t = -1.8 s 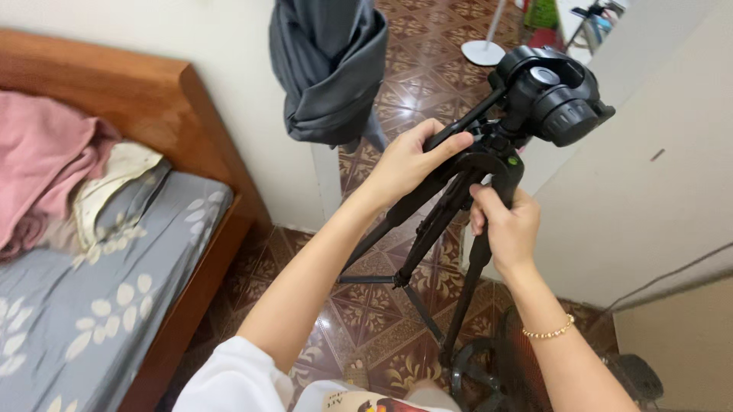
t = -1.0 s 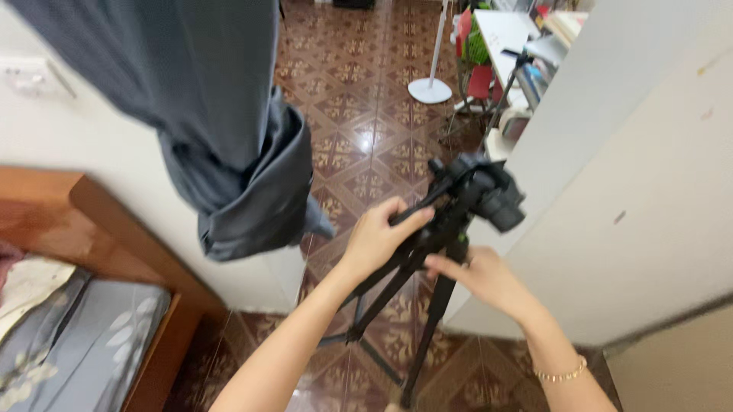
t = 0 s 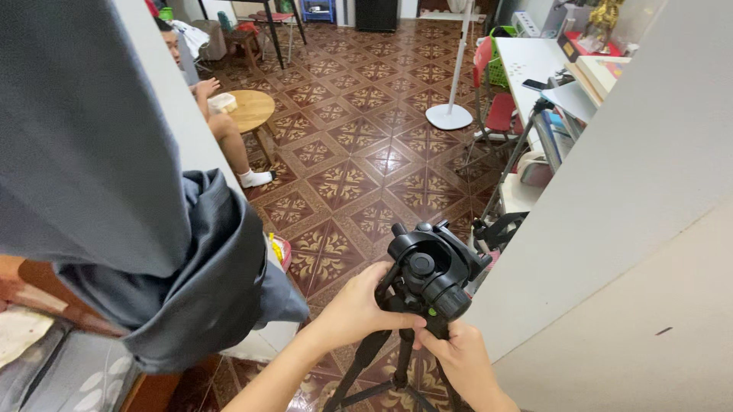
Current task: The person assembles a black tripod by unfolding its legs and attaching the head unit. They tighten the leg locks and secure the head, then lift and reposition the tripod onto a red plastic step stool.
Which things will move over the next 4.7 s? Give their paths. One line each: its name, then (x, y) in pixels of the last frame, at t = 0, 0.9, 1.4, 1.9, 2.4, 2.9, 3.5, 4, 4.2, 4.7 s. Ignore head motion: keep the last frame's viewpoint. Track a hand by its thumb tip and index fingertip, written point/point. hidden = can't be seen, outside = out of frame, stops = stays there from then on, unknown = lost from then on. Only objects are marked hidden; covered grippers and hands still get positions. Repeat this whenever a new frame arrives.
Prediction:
black tripod: (418, 303) outside outside hidden hidden hidden hidden hidden hidden hidden
left hand: (416, 327)/(404, 275) outside unknown
right hand: (421, 331)/(420, 333) outside outside unknown

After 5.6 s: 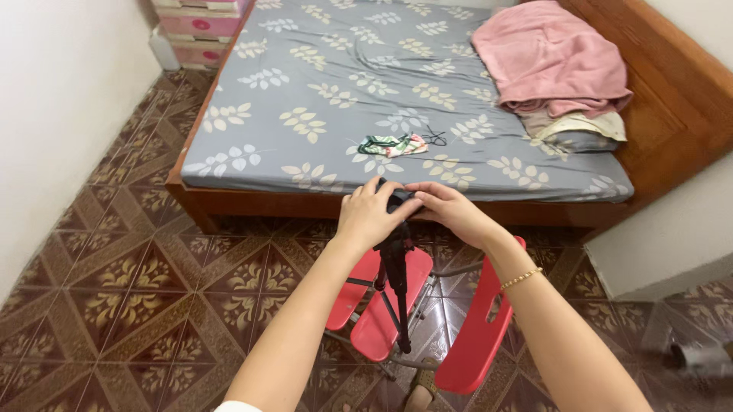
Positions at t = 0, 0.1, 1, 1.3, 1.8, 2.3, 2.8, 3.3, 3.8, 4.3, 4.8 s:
black tripod: (394, 246) (395, 243) (402, 237) (399, 236) (393, 237) (402, 227) (429, 243) (449, 208) (461, 204) (455, 198) (480, 198)
left hand: (415, 204)/(398, 185) (418, 214)/(398, 184) (409, 215)/(395, 182) (401, 217)/(388, 183) (395, 217)/(384, 184) (407, 201)/(402, 164) (439, 215)/(442, 179) (454, 217)/(460, 181) (461, 218)/(466, 179) (498, 195)/(458, 157) (468, 178)/(443, 171)
right hand: (420, 193)/(405, 187) (421, 192)/(406, 187) (424, 189)/(405, 186) (402, 180)/(395, 184) (402, 208)/(387, 201) (412, 213)/(392, 191) (433, 225)/(422, 212) (438, 230)/(432, 222) (446, 232)/(440, 221) (457, 229)/(445, 221) (449, 195)/(433, 198)

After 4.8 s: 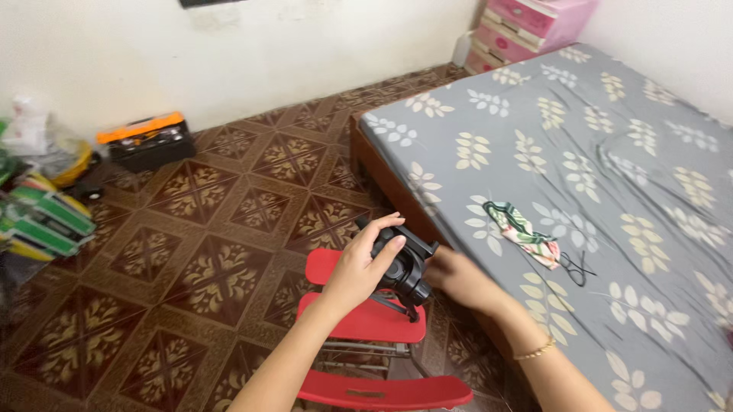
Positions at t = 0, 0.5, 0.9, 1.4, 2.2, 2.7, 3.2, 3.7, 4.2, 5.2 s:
black tripod: (399, 272) (393, 276) (393, 272) (390, 272) (384, 263) (392, 264) (387, 262) (397, 255) (399, 255) (399, 261)
left hand: (400, 241)/(400, 220) (384, 248)/(384, 229) (410, 215)/(404, 197) (411, 212)/(410, 207) (367, 208)/(368, 209) (404, 210)/(392, 193) (413, 213)/(409, 198) (410, 214)/(412, 202) (413, 216)/(412, 204) (429, 236)/(416, 205)
right hand: (423, 269)/(412, 258) (415, 235)/(419, 257) (417, 216)/(409, 238) (415, 265)/(426, 219) (410, 279)/(420, 221) (408, 267)/(420, 213) (421, 242)/(415, 253) (410, 252)/(415, 257) (412, 257)/(421, 259) (430, 231)/(409, 268)

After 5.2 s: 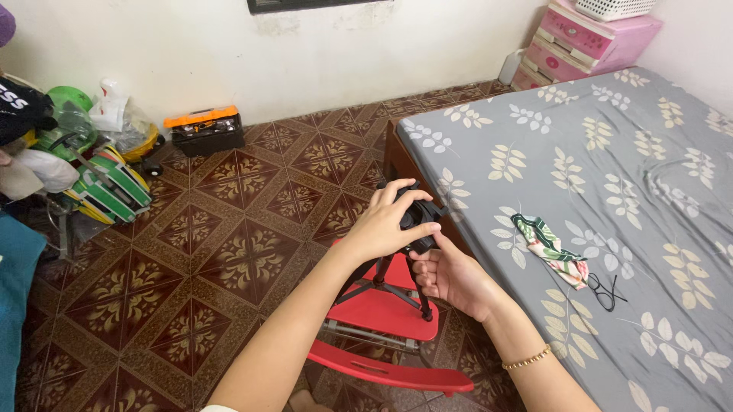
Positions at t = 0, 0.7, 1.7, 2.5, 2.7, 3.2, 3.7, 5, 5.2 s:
left hand: (435, 230)/(427, 201) (423, 218)/(426, 201) (422, 217)/(423, 200) (378, 232)/(381, 216) (388, 231)/(385, 216) (389, 227)/(387, 214) (398, 224)/(383, 193) (415, 257)/(392, 202) (415, 258)/(391, 201)
right hand: (437, 227)/(412, 259) (419, 257)/(408, 265) (426, 240)/(416, 260) (444, 220)/(430, 226) (438, 223)/(425, 231) (439, 226)/(425, 231) (435, 245)/(437, 231) (423, 245)/(427, 228) (426, 243)/(429, 227)

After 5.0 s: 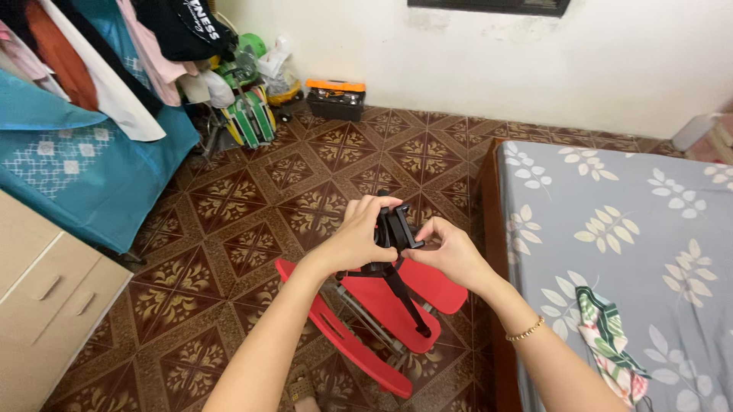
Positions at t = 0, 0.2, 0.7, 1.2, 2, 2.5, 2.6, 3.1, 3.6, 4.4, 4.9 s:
black tripod: (385, 261) (385, 264) (380, 268) (377, 267) (382, 258) (398, 239) (397, 242) (397, 239) (403, 228) (406, 223) (397, 240)
left hand: (392, 259)/(397, 204) (391, 260)/(396, 202) (392, 261)/(397, 201) (388, 260)/(395, 203) (396, 245)/(394, 198) (378, 241)/(385, 233) (380, 237)/(385, 226) (377, 228)/(381, 230) (399, 214)/(413, 206) (398, 209)/(412, 198) (371, 230)/(375, 236)
right hand: (407, 253)/(420, 242) (411, 254)/(424, 242) (408, 257)/(422, 248) (406, 256)/(422, 245) (403, 249)/(422, 222) (393, 248)/(433, 205) (392, 241)/(430, 199) (399, 244)/(435, 211) (389, 234)/(428, 198) (391, 228)/(432, 191) (379, 240)/(422, 200)

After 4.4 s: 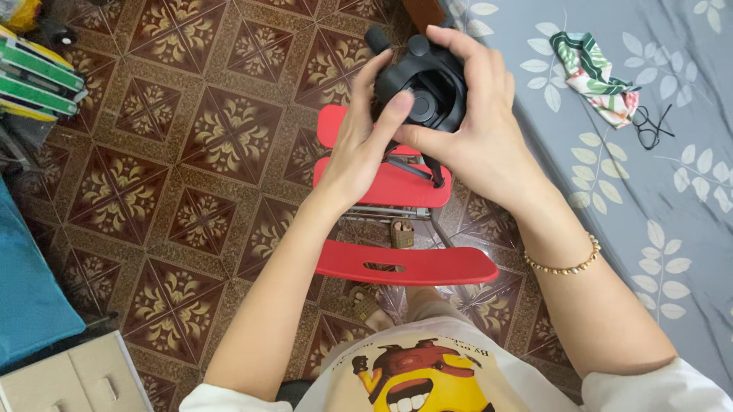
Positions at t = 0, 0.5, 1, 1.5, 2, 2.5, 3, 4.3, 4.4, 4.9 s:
black tripod: (417, 112) (403, 135) (393, 165) (417, 184) (415, 184) (422, 176) (419, 180) (412, 195) stops
left hand: (399, 102)/(385, 58) (347, 139)/(347, 135) (351, 191)/(342, 169) (353, 148)/(347, 101) (389, 152)/(386, 115) (417, 181)/(402, 127) (422, 187)/(409, 130) (410, 228)/(407, 161) (409, 229)/(404, 164) (408, 229)/(400, 167)
right hand: (400, 135)/(437, 31) (408, 172)/(436, 62) (441, 252)/(438, 94) (446, 264)/(438, 109) (445, 259)/(444, 116) (452, 225)/(446, 130) (489, 174)/(454, 161) (476, 191)/(462, 197) (476, 190)/(465, 197) (471, 200)/(458, 204)

